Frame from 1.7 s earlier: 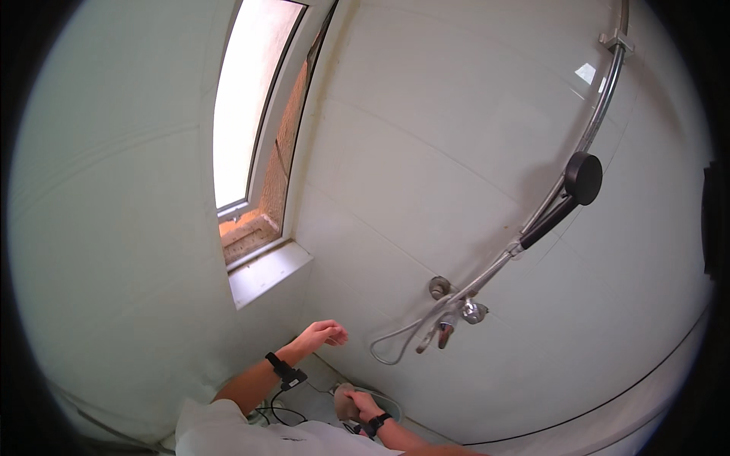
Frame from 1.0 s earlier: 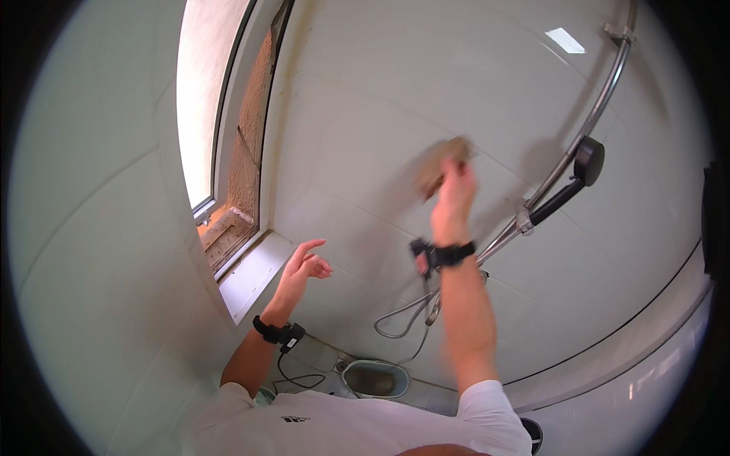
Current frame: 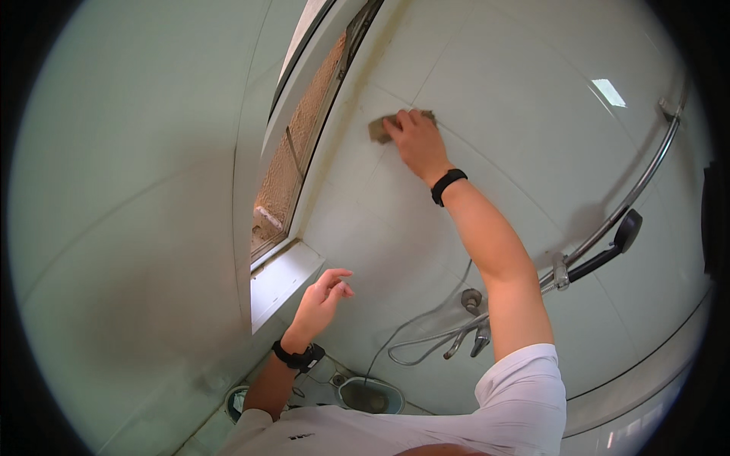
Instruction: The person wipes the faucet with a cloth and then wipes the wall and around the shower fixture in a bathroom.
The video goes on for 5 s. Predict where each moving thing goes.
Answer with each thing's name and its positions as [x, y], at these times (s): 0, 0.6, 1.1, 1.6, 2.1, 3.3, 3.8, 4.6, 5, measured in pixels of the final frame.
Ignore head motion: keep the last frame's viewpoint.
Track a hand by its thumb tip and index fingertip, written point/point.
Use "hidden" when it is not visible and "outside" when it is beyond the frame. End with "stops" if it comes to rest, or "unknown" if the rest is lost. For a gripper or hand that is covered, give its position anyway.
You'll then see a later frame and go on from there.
brown cloth: [397, 124] [355, 169] [374, 111] [353, 193] [339, 250] [330, 243] [319, 261] [247, 296] [284, 254]
left hand: [341, 285]/[348, 276] [339, 274]/[347, 269] [315, 285]/[323, 283] [310, 296]/[316, 294] [300, 313]/[307, 310] [297, 326]/[302, 324] [293, 317]/[299, 315] [305, 341]/[308, 342] [300, 350]/[302, 351]
right hand: [407, 122]/[398, 113] [359, 168]/[355, 160] [386, 127]/[376, 113] [400, 131]/[401, 125] [338, 257]/[334, 251] [330, 254]/[328, 250] [319, 268]/[322, 264] [256, 300]/[253, 294] [284, 260]/[284, 256]

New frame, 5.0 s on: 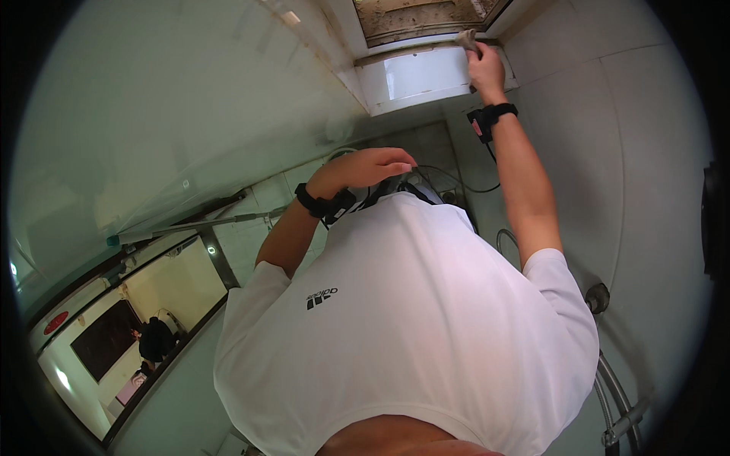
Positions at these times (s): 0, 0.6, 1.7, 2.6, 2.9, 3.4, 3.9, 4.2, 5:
brown cloth: [469, 43] [364, 76] [376, 65] [378, 105] [442, 128] [492, 161] [502, 188] [505, 199] [470, 257]
left hand: [408, 167]/[412, 167] [365, 133]/[379, 133] [330, 152]/[345, 149] [342, 139]/[357, 139] [357, 134]/[371, 136] [405, 142]/[416, 150] [437, 156]/[443, 164] [491, 187]/[490, 178] [459, 241]/[485, 249]
right hand: [465, 50]/[468, 46] [371, 83]/[371, 78] [382, 63]/[384, 61] [387, 104]/[386, 102] [446, 116]/[438, 119] [500, 148]/[499, 146] [519, 184]/[510, 172] [526, 195]/[516, 181] [488, 260]/[483, 247]

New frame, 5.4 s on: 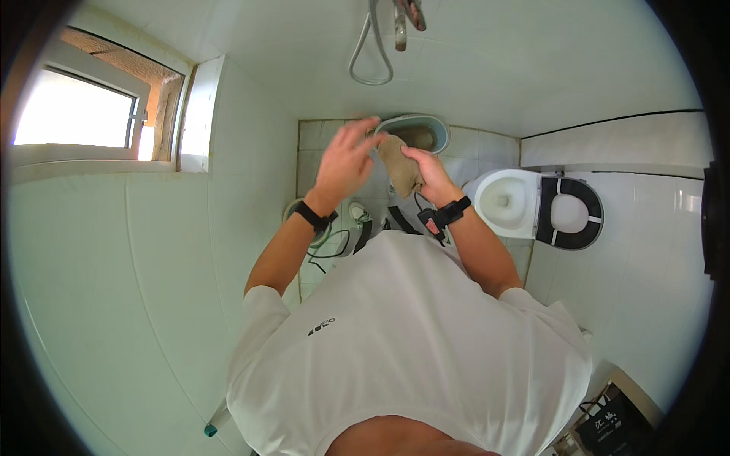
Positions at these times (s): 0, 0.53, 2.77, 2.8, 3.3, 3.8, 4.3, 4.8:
brown cloth: [399, 164] [497, 138] [508, 149] [509, 149] [503, 151] [506, 157] [510, 156] [502, 166]
left hand: [367, 155]/[383, 139] [372, 91]/[363, 86] unknown
right hand: [406, 150]/[396, 153] [505, 128]/[494, 125] [522, 142]/[513, 138] [522, 142]/[513, 138] [515, 145]/[506, 142] [520, 152]/[512, 149] [523, 151]/[516, 148] [515, 161]/[507, 156]

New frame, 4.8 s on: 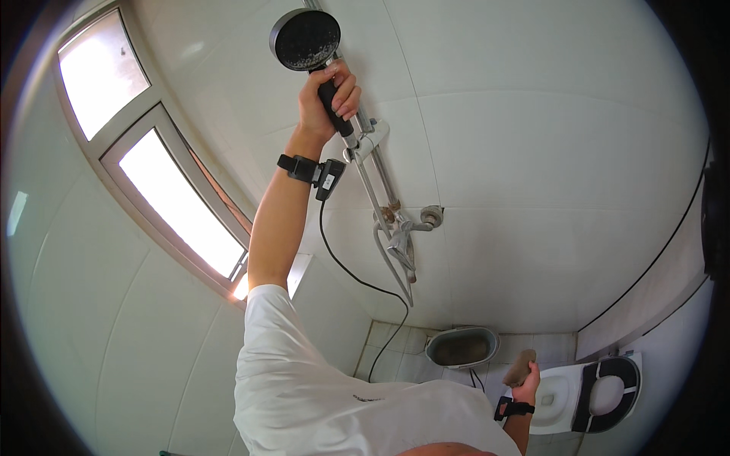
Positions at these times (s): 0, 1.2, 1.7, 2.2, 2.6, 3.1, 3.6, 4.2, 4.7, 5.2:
brown cloth: [519, 368] [523, 367] [520, 368] [521, 370] [522, 368] [519, 367] [520, 361] outside [428, 160] [422, 176]
black handheld shower head: [319, 71] [337, 82] [337, 82] [337, 84] [338, 80] [339, 80] [341, 102] [342, 82] stops
left hand: [333, 65]/[335, 82] [355, 74]/[352, 88] [357, 73]/[353, 94] [352, 78]/[353, 98] [348, 79]/[352, 100] [346, 74]/[360, 82] [345, 113]/[349, 105] [375, 143]/[350, 150] [370, 144]/[349, 158] [347, 116]/[361, 102]
right hand: [532, 362]/[527, 358] [536, 359]/[530, 356] [532, 361]/[527, 358] [534, 363]/[529, 360] [534, 361]/[529, 358] [531, 359]/[526, 355] [532, 352]/[526, 349] outside [443, 166]/[428, 157] [436, 177]/[423, 169]

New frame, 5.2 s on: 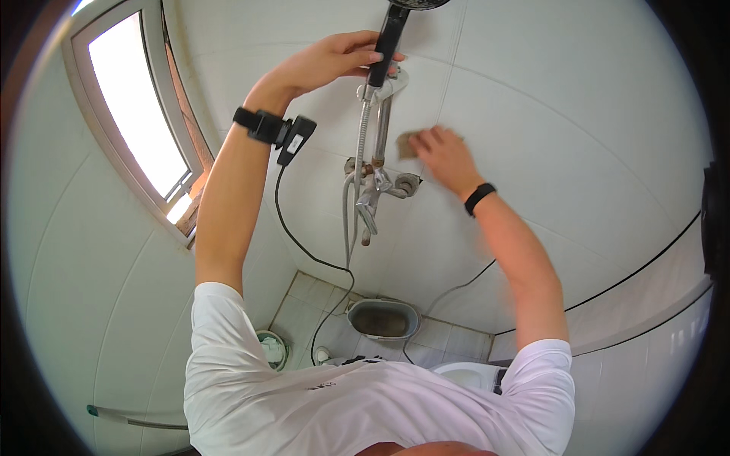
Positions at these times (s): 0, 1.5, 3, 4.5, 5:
brown cloth: [415, 142] [420, 115] [456, 182] [634, 188] [595, 160]
left hand: [381, 52]/[396, 45] [387, 57]/[369, 51] [337, 242]/[342, 242] [461, 221]/[473, 203] [418, 204]/[423, 187]
right hand: [429, 148]/[419, 135] [443, 125]/[425, 109] [467, 196]/[456, 176] [630, 187]/[629, 184] [591, 172]/[594, 166]

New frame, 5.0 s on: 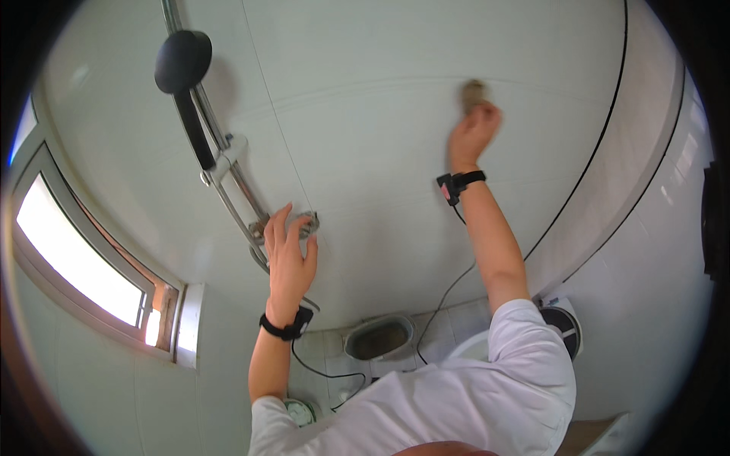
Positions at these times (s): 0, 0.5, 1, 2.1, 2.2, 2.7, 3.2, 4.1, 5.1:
brown cloth: [473, 97] [460, 111] [397, 163] [470, 124] [519, 107] [374, 215] [393, 106] [401, 295] [471, 344]
left hand: [312, 242]/[309, 224] [346, 230]/[343, 209] [350, 221]/[342, 195] [339, 290]/[343, 281] [339, 301]/[343, 292] [344, 309]/[349, 302] [338, 325]/[344, 319] [356, 337]/[364, 332] outside
right hand: [475, 111]/[476, 103] [475, 124]/[467, 102] [411, 166]/[397, 157] [479, 126]/[480, 118] [519, 103]/[517, 102] [388, 217]/[375, 210] [405, 122]/[401, 109] [400, 273]/[393, 280] [467, 331]/[467, 339]

